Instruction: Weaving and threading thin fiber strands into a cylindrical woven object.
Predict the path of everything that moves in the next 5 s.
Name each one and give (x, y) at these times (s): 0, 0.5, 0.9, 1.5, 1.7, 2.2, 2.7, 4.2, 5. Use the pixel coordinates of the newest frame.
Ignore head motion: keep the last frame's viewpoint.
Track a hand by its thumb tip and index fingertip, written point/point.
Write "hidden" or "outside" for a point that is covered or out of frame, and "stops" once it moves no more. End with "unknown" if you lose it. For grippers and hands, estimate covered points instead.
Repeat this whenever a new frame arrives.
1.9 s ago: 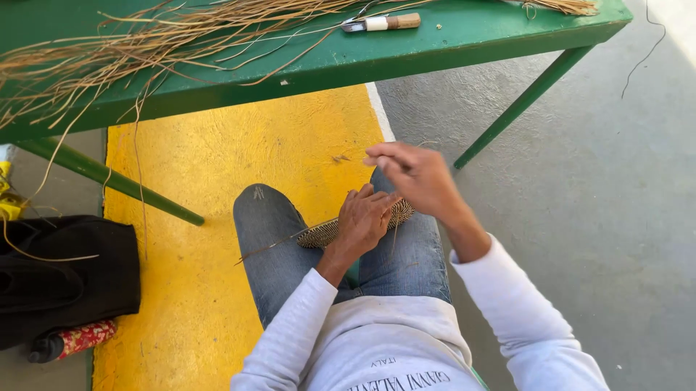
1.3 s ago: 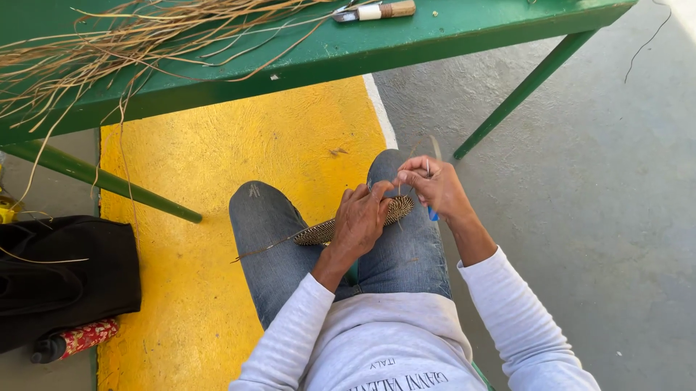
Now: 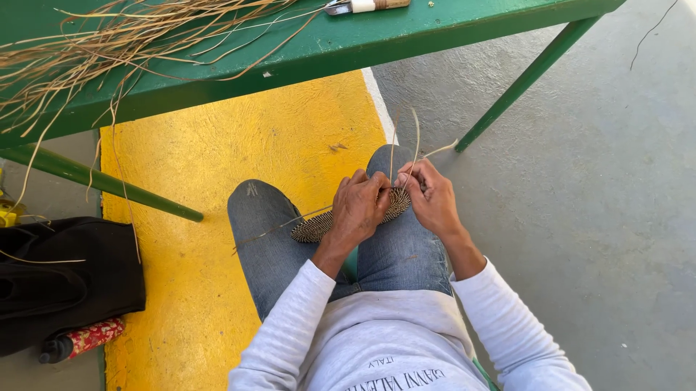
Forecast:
blue-handled pliers: (429, 198) (432, 186) (436, 201) (444, 233) (428, 228) (442, 218) hidden (414, 187) (464, 204)
thin tan weaving strand: (415, 119) (426, 125) (411, 108) (420, 130) (442, 99) (474, 89) (417, 67) (442, 122) (407, 169)
left hand: (388, 193)/(386, 189) (386, 204)/(402, 190) (387, 194)/(400, 183) (383, 191)/(396, 176) (384, 189)/(396, 174) (382, 189)/(394, 175) (385, 192)/(396, 175) (383, 195)/(381, 191) (380, 191)/(389, 179)
right hand: (402, 177)/(401, 175) (412, 143)/(409, 151) (428, 141)/(421, 141) (412, 224)/(411, 221) (415, 210)/(414, 203) (440, 184)/(436, 167) (402, 190)/(398, 185) (396, 177)/(395, 177) (386, 193)/(392, 182)

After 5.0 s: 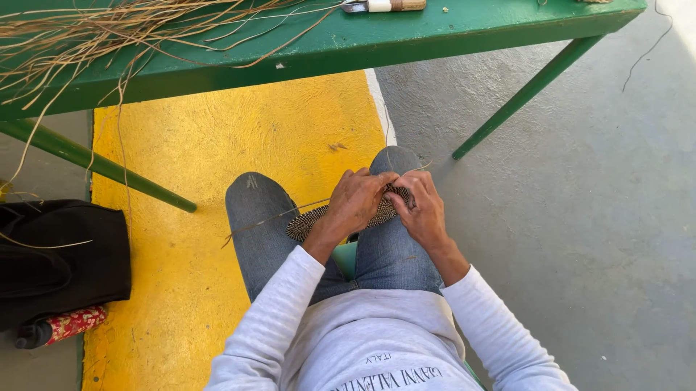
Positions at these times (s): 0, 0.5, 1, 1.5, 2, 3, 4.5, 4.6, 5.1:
blue-handled pliers: (469, 206) (513, 222) (462, 216) (426, 212) (429, 211) hidden (448, 205) (419, 211) (424, 216)
thin tan weaving strand: (413, 169) (453, 201) (417, 134) (435, 137) (426, 140) (403, 130) (468, 117) (435, 115) (452, 112)
left hand: (384, 190)/(394, 178) (378, 188)/(389, 172) (381, 207)/(395, 185) (378, 201)/(386, 182) (385, 201)/(385, 189) (387, 192)/(384, 188) (379, 191)/(391, 178) stops
right hand: (390, 192)/(397, 181) (531, 218)/(525, 216) (388, 165)/(382, 156) (391, 181)/(391, 181) (393, 187)/(390, 190) (400, 190)/(400, 180) (423, 191)/(419, 174) (399, 198)/(397, 180) (403, 199)/(403, 193)

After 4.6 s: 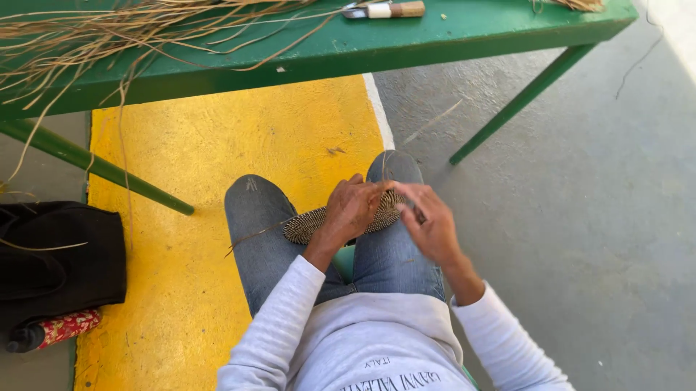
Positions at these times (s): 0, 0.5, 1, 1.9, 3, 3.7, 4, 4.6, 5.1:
blue-handled pliers: (419, 215) (424, 220) (438, 208) (402, 208) (401, 221) (506, 231) (475, 212) (397, 232) (400, 223)
thin tan weaving strand: (435, 119) (451, 116) (523, 71) (404, 168) (399, 173) (538, 235) (405, 246) (416, 156) (435, 152)
left hand: (380, 195)/(392, 181) (383, 196)/(394, 182) (387, 199)/(393, 191) (377, 192)/(388, 178) (376, 194)/(388, 178) (377, 194)/(389, 179) (376, 194)/(385, 170) (385, 197)/(377, 194) (382, 205)/(375, 198)
right hand: (399, 202)/(397, 183) (403, 203)/(403, 197) (431, 169)/(434, 164) (388, 197)/(389, 189) (376, 209)/(375, 195) (489, 207)/(480, 206) (536, 162)/(501, 151) (394, 239)/(394, 212) (395, 222)/(397, 205)

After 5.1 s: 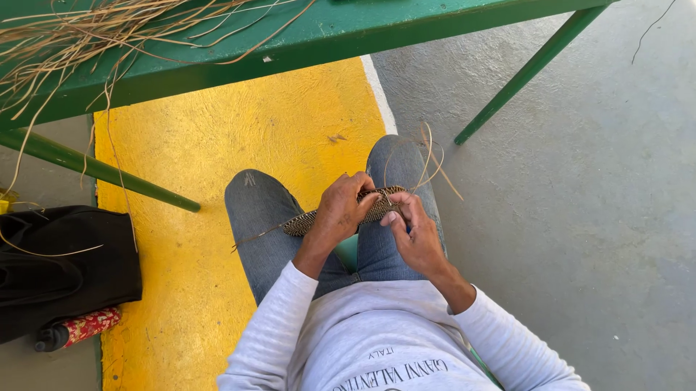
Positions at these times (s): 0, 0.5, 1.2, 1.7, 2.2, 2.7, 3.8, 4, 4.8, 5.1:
oval black and tan woven piece: (344, 212) (345, 214) (343, 218) (343, 224) (338, 227) (335, 229) (335, 212) stops
blue-handled pliers: (397, 215) (399, 228) (403, 228) (416, 219) (416, 216) (409, 228) (412, 207) (407, 190) (408, 198) (641, 174)
thin tan weaving strand: (428, 141) (424, 174) (439, 162) (455, 214) (419, 287) (418, 313) (445, 171) (438, 152) (403, 122) (519, 163)
left hand: (377, 197)/(370, 191) (380, 196)/(375, 188) (381, 206)/(377, 201) (380, 227)/(374, 217) (379, 224)/(377, 218) (365, 227)/(354, 225) (375, 195)/(373, 191) (376, 195)/(372, 193) (368, 189)/(384, 175) (369, 190)/(384, 175)
right hand: (392, 214)/(393, 197) (398, 214)/(389, 200) (405, 213)/(390, 205) (399, 216)/(400, 204) (396, 220)/(395, 212) (391, 234)/(384, 226) (389, 202)/(389, 191) (393, 183)/(393, 181) (388, 186)/(387, 178) (660, 141)/(641, 146)

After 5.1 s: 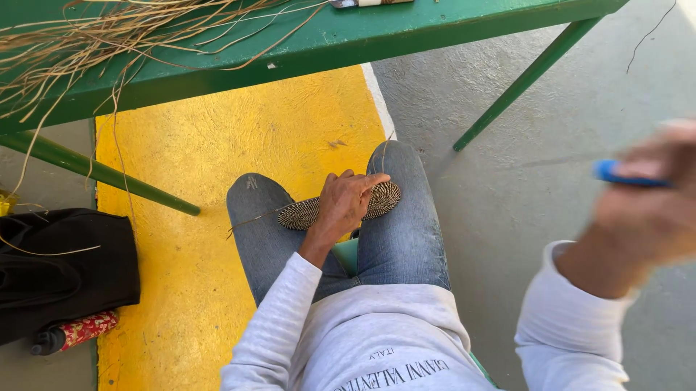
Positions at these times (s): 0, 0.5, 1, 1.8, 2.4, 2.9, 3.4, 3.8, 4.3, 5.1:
blue-handled pliers: (642, 177) (669, 212) (408, 179) (413, 161) (408, 175) (405, 175) (402, 180) (436, 192) (413, 179) (413, 204)
thin tan weaving strand: (522, 165) (495, 185) (472, 201) (476, 147) (484, 142) (474, 137) (460, 148) (400, 166) (466, 149) (407, 135)
left hand: (372, 190)/(387, 175) (372, 194)/(387, 178) (377, 202)/(392, 186) (378, 198)/(376, 188) (379, 200)/(376, 196) (378, 200)/(375, 197) (379, 200)/(376, 195) (375, 191)/(378, 186) (379, 192)/(379, 187) (374, 187)/(387, 175)
right hand: (661, 145)/(642, 150) (521, 178)/(519, 170) (395, 152)/(385, 146) (393, 154)/(390, 152) (384, 176)/(383, 174) (383, 180)/(381, 178) (381, 185)/(378, 178) (415, 164)/(421, 142) (394, 174)/(395, 173) (394, 193)/(389, 188)

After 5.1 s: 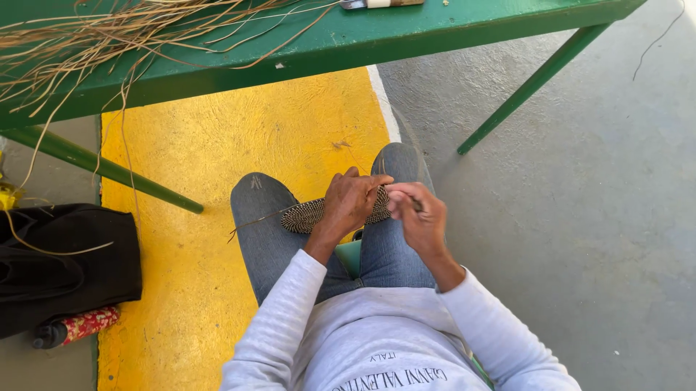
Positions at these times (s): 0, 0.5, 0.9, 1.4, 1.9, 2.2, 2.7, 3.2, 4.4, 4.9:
blue-handled pliers: (416, 205) (492, 185) (413, 196) (406, 164) (403, 196) (396, 200) (409, 204) (459, 214) (406, 177) (414, 198)
thin tan weaving strand: (411, 136) (529, 74) (412, 139) (380, 140) (388, 182) (358, 152) (359, 151) (411, 245) (452, 141) (435, 125)
left hand: (377, 187)/(390, 176) (378, 188)/(387, 182) (378, 188)/(383, 181) (379, 190)/(379, 186) (371, 185)/(385, 178) (374, 183)/(385, 175) (376, 187)/(387, 179) (373, 194)/(385, 183) (375, 195)/(374, 189) (376, 197)/(374, 193)
right hand: (397, 194)/(392, 189) (488, 156)/(478, 144) (390, 192)/(392, 178) (391, 159)/(395, 160) (391, 184)/(393, 177) (384, 191)/(386, 184) (394, 195)/(390, 187) (445, 158)/(428, 149) (384, 176)/(385, 175) (381, 182)/(381, 189)

